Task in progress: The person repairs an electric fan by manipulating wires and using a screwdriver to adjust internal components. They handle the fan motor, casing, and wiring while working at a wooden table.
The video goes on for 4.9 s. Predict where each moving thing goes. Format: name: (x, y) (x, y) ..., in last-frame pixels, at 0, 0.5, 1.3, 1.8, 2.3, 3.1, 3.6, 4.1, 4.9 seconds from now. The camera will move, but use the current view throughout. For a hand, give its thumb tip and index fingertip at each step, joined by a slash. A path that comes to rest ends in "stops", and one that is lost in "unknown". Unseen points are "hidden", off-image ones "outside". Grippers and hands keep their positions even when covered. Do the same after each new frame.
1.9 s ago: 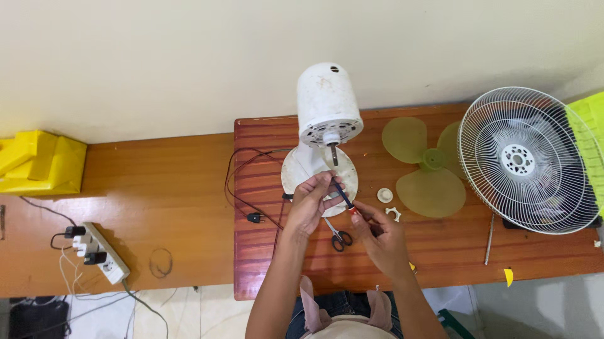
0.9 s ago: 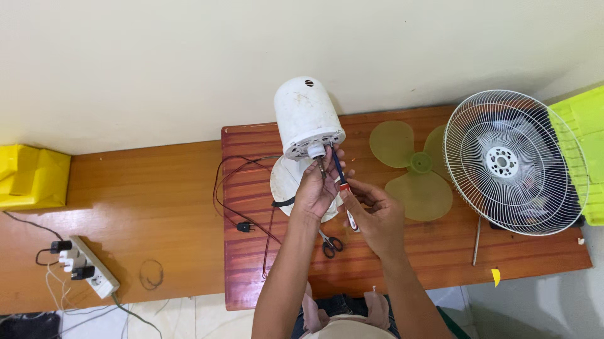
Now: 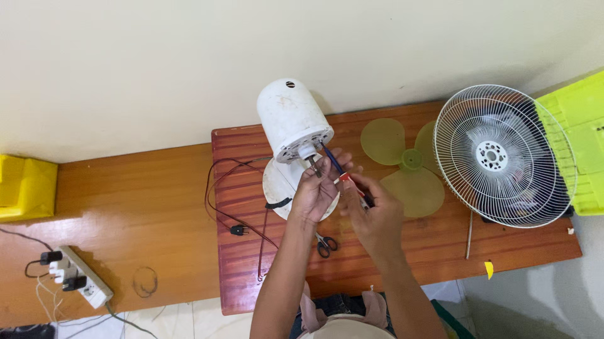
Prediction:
red and black handled screwdriver: (346, 179) (349, 180) (345, 183) (350, 182) (376, 198) (376, 197) (383, 197) (360, 207) (328, 202)
left hand: (327, 163)/(337, 156) (324, 156)/(337, 160) (330, 159)/(332, 157) (336, 172)/(341, 163) (341, 202)/(341, 198) (345, 210)/(343, 210) (343, 177)/(342, 171) (320, 181)/(321, 175) (304, 167)/(308, 159)
right hand: (344, 188)/(348, 175) (348, 190)/(355, 178) (336, 193)/(352, 174) (345, 193)/(356, 177) (374, 205)/(379, 197) (372, 205)/(376, 197) (383, 204)/(385, 189) (360, 214)/(359, 197) (323, 213)/(332, 199)

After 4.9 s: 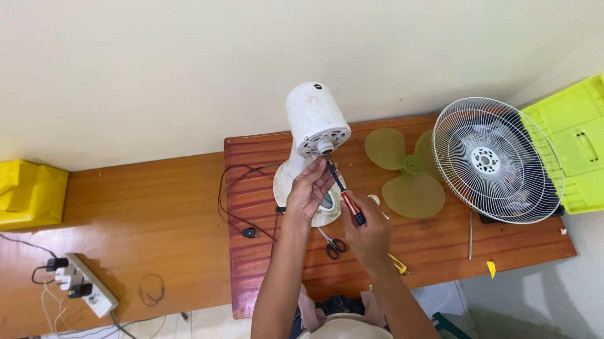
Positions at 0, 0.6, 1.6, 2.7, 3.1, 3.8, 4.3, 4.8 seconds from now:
red and black handled screwdriver: (346, 195) (342, 188) (337, 182) (336, 182) (336, 181) stops
left hand: (320, 166)/(323, 159) (319, 158)/(320, 157) (324, 158)/(331, 154) (326, 164)/(333, 163) (324, 160)/(333, 161) (329, 123)/(286, 101) (326, 127)/(281, 111) (323, 126)/(279, 110)
right hand: (343, 205)/(350, 192) (338, 194)/(346, 183) (333, 188)/(350, 177) (335, 191)/(343, 185) (335, 191)/(342, 182) (335, 187)/(342, 174) (336, 180)/(342, 173) (331, 180)/(334, 170)

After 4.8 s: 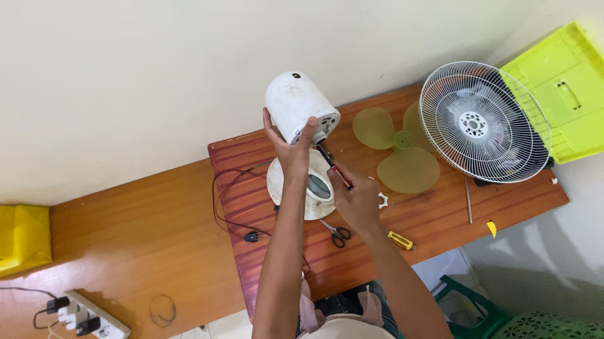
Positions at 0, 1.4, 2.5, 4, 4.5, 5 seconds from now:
red and black handled screwdriver: (336, 169) (350, 160) (361, 166) (342, 179) (330, 170) (333, 172)
left hand: (313, 120)/(263, 110) (326, 134)/(271, 110) (323, 132)/(269, 111) (319, 150)/(268, 114) (317, 149)/(275, 113) (316, 148)/(275, 112)
right hand: (329, 174)/(331, 162) (344, 169)/(340, 148) (353, 171)/(357, 150) (341, 188)/(340, 166) (329, 186)/(325, 162) (337, 186)/(322, 164)

